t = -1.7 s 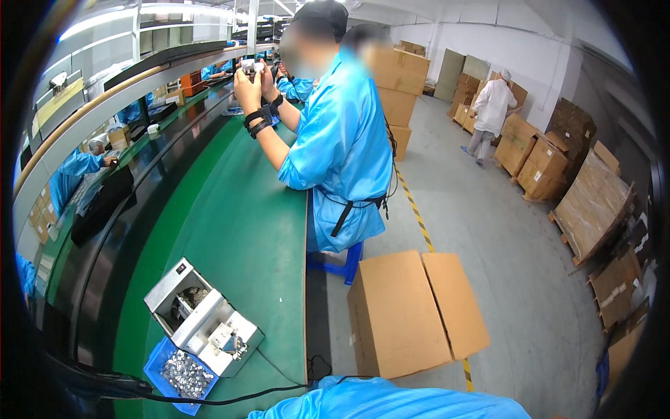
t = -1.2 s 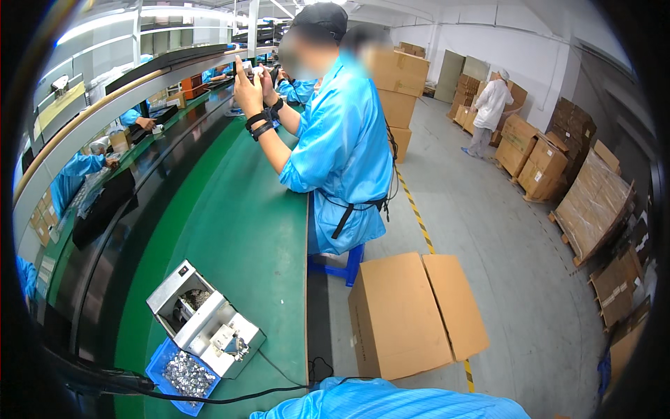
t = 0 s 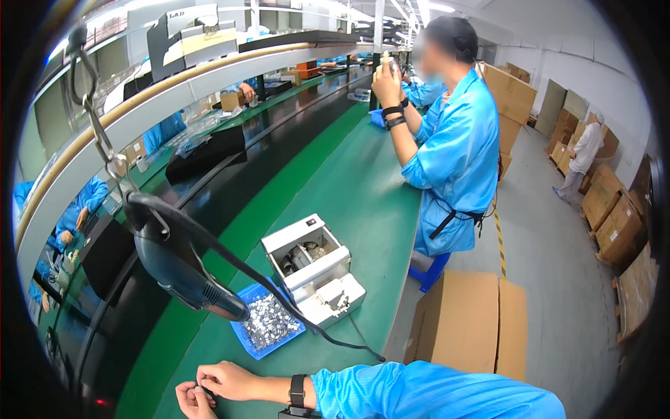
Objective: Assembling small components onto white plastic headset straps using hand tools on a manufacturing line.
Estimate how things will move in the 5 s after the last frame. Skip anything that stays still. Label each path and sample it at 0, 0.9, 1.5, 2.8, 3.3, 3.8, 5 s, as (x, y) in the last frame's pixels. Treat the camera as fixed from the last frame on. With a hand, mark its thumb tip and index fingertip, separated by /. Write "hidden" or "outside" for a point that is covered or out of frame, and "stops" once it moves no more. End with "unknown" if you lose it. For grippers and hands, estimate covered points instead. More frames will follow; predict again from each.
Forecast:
left hand: (200, 387)/(197, 383) (203, 386)/(203, 388) (216, 374)/(216, 374) (215, 379)/(214, 379) stops
right hand: (203, 380)/(204, 380) (206, 381)/(204, 379) (218, 368)/(215, 367) (217, 373)/(213, 372) stops

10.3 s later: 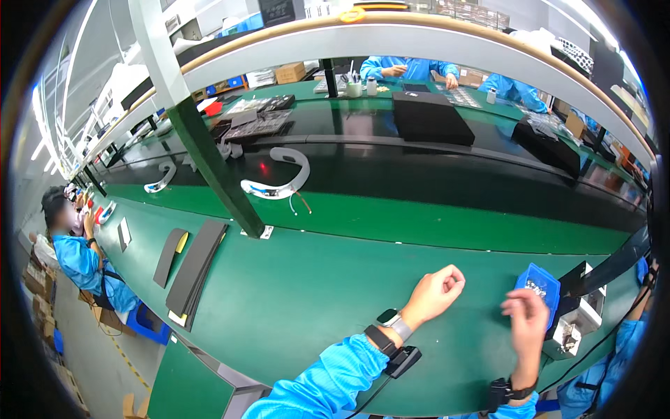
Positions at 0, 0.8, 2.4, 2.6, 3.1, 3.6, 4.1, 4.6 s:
right hand: (510, 299)/(507, 297) (527, 309)/(531, 304) (471, 292)/(470, 291) (463, 293)/(460, 293) (456, 295)/(454, 295) (454, 293)/(453, 292) (449, 297)/(456, 294) (450, 296)/(456, 294)

